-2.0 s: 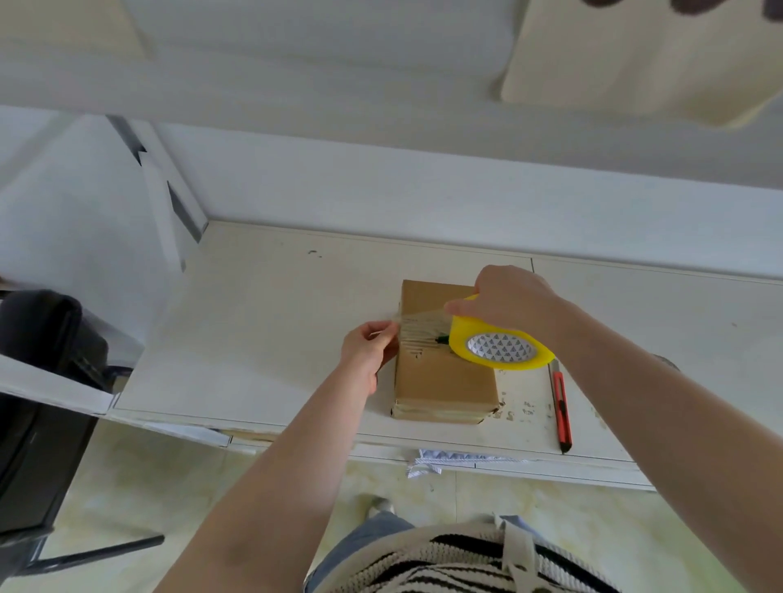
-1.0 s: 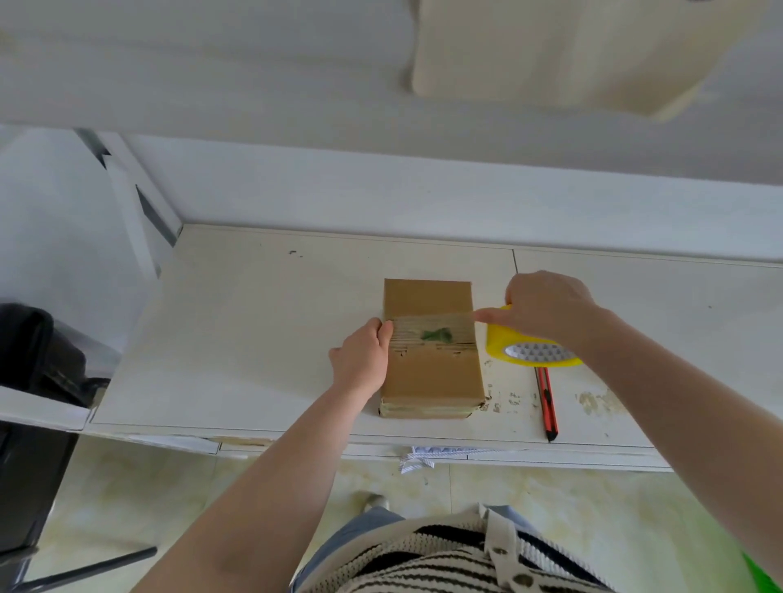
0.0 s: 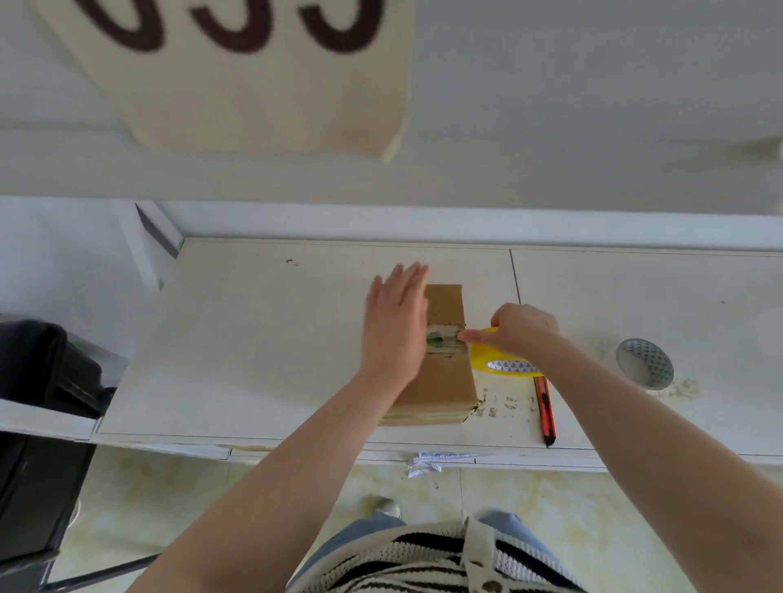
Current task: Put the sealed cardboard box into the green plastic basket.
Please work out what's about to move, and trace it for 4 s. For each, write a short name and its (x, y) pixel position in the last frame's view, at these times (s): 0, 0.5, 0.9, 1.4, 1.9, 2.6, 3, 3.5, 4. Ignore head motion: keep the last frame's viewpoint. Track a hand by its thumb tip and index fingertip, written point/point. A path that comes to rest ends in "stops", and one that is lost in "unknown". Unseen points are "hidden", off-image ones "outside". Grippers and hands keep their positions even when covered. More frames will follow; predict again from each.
brown cardboard box with shipping label: (428, 355) (422, 353) (416, 352) (382, 344) (370, 346) (352, 347) (348, 349) (358, 347) (396, 356)
yellow roll of packing tape: (505, 356) (504, 357) (505, 358) (461, 336) (455, 332) (431, 353) (430, 353) (466, 357) (445, 342)
left hand: (419, 299)/(421, 270) (442, 316)/(426, 272) (444, 317)/(403, 277) (395, 306)/(351, 272) (385, 310)/(348, 291) (339, 317)/(345, 328) (385, 318)/(332, 279) (397, 332)/(337, 276) (363, 330)/(348, 314)
right hand: (454, 333)/(504, 343) (452, 335)/(501, 346) (461, 329)/(505, 342) (412, 297)/(455, 310) (403, 293)/(454, 298) (375, 320)/(425, 330) (402, 319)/(424, 342) (418, 320)/(461, 336) (383, 309)/(426, 306)

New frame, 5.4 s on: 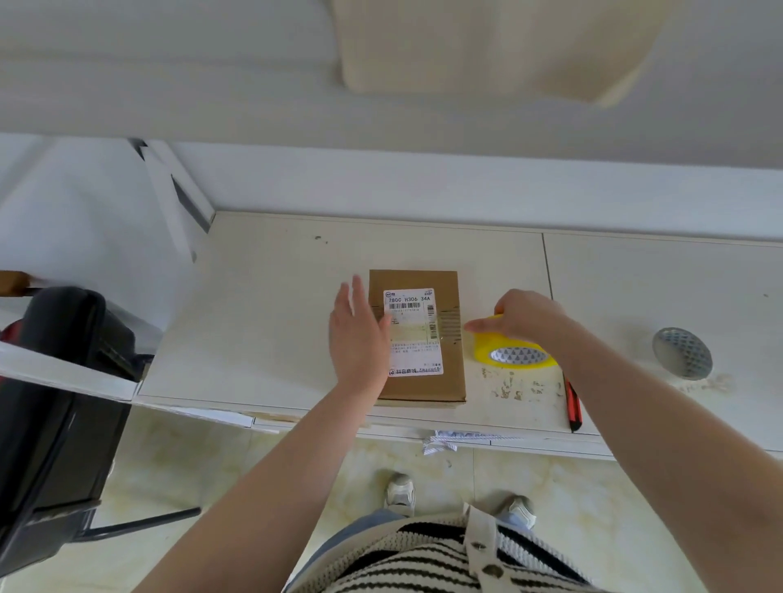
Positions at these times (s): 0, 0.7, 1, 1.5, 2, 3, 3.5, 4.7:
brown cardboard box with shipping label: (416, 336) (410, 338) (399, 339) (437, 337) (418, 335) (405, 331) (434, 345) (426, 346)
yellow roll of packing tape: (513, 347) (526, 350) (516, 356) (508, 315) (515, 317) (481, 329) (478, 326) (526, 353)
left hand: (378, 312)/(350, 274) (476, 335)/(411, 273) (458, 336)/(406, 273) (430, 309)/(420, 289) (394, 300)/(403, 303) (438, 307)/(381, 253) (414, 315)/(381, 289) (377, 318)/(368, 305)
right hand: (462, 324)/(511, 330) (499, 317)/(527, 336) (479, 319)/(512, 338) (453, 268)/(502, 282) (439, 287)/(502, 287) (469, 305)/(496, 325) (426, 286)/(480, 297) (477, 325)/(514, 335)

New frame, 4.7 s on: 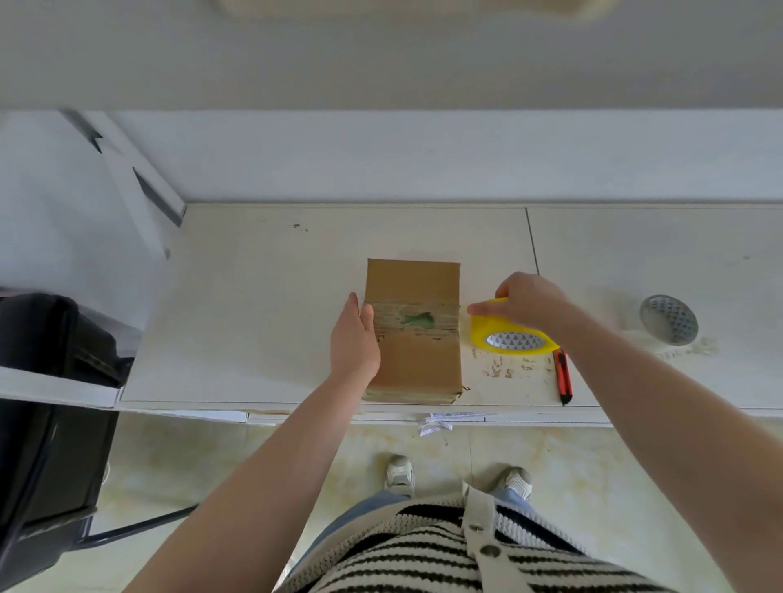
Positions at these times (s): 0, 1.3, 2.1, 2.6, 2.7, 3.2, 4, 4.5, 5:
yellow roll of packing tape: (514, 331) (507, 322) (507, 322) (507, 322) (507, 322) (507, 322) (507, 322) (510, 325) (525, 361)
red utility knife: (562, 372) (562, 372) (501, 310) (519, 341) (521, 342) (512, 313) (604, 372) stops
left hand: (362, 306)/(352, 293) (458, 306)/(419, 256) (457, 306)/(420, 255) (455, 309)/(420, 255) (455, 307)/(419, 256) (455, 307)/(418, 256) (455, 307)/(420, 256) (455, 307)/(419, 257) (449, 304)/(419, 256)
right hand: (464, 306)/(502, 314) (534, 273)/(536, 283) (480, 291)/(484, 298) (494, 318)/(508, 325) (498, 319)/(511, 323) (496, 288)/(502, 302) (567, 293)/(565, 281) (470, 310)/(466, 312) (495, 331)/(492, 331)

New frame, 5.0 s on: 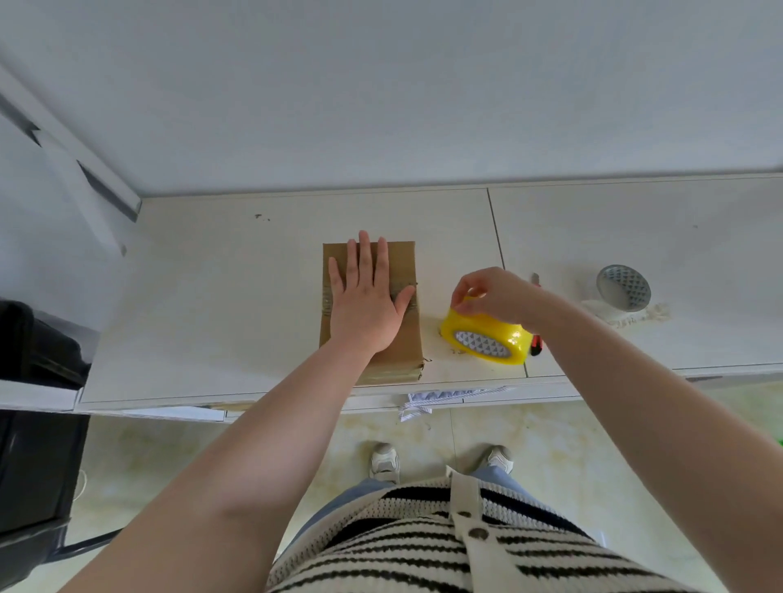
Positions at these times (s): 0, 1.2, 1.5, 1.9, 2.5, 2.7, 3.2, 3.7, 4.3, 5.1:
yellow roll of packing tape: (486, 335) (502, 289) (490, 296) (493, 303) (506, 298) (497, 294) (465, 278) (509, 291) (508, 303) (496, 298)
red utility knife: (536, 323) (536, 323) (536, 323) (536, 323) (536, 323) (536, 323) (536, 323) (536, 323) (536, 323) (555, 313)
left hand: (408, 283)/(377, 238) (498, 249)/(491, 253) (499, 239)/(499, 240) (492, 253)/(485, 211) (503, 249)/(497, 254) (503, 238)/(498, 247) (463, 219)/(461, 227) (469, 240)/(462, 238) (494, 281)/(468, 279) (477, 288)/(453, 295)
right hand: (454, 307)/(452, 307) (491, 271)/(500, 271) (503, 256)/(505, 256) (503, 258)/(501, 268) (504, 245)/(499, 266) (514, 242)/(509, 253) (521, 239)/(538, 237) (542, 274)/(522, 271) (540, 281)/(531, 277) (552, 303)/(562, 297)

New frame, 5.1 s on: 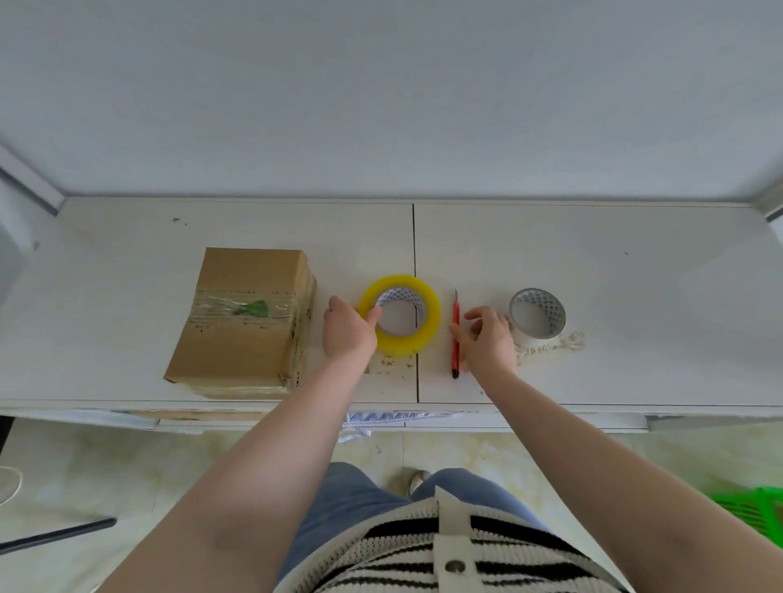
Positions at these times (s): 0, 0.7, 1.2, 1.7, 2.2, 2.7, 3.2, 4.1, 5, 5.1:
brown cardboard box with shipping label: (245, 322) (245, 322) (245, 322) (247, 320) (273, 300) (260, 307) (269, 309) (247, 309) (688, 433) (782, 494)
left hand: (374, 303)/(351, 310) (369, 304)/(362, 311) (281, 277)/(248, 245) (244, 294)/(201, 295) (236, 288)/(231, 290) (258, 269)/(265, 292) (223, 274)/(255, 301) (246, 287)/(231, 288) (737, 426)/(658, 372) outside/(748, 421)
right hand: (454, 324)/(468, 319) (468, 328)/(470, 319) (369, 289)/(353, 284) (278, 291)/(285, 303) (282, 262)/(320, 241) (267, 272)/(266, 292) (284, 273)/(332, 270) (269, 286)/(271, 305) (742, 453)/(706, 444) outside

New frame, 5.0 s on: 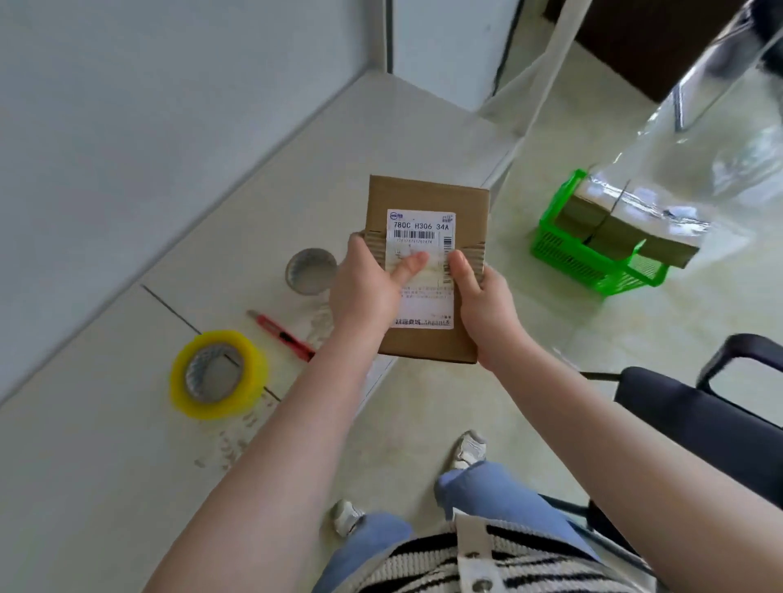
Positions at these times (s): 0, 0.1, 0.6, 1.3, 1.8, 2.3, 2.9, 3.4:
brown cardboard box with shipping label: (425, 269) (491, 249) (648, 197) (694, 129) (655, 170) (632, 180) (634, 180) (635, 174)
left hand: (430, 244)/(382, 250) (499, 223)/(447, 226) (663, 174)/(612, 176) (706, 113)/(657, 111) (663, 166)/(630, 159) (633, 176)/(612, 164) (635, 176)/(608, 163) (632, 162)/(601, 155)
right hand: (451, 252)/(441, 262) (515, 235)/(502, 246) (675, 187)/(653, 207) (721, 117)/(699, 140) (673, 161)/(667, 177) (649, 174)/(652, 188) (649, 174)/(657, 186) (660, 174)/(671, 183)

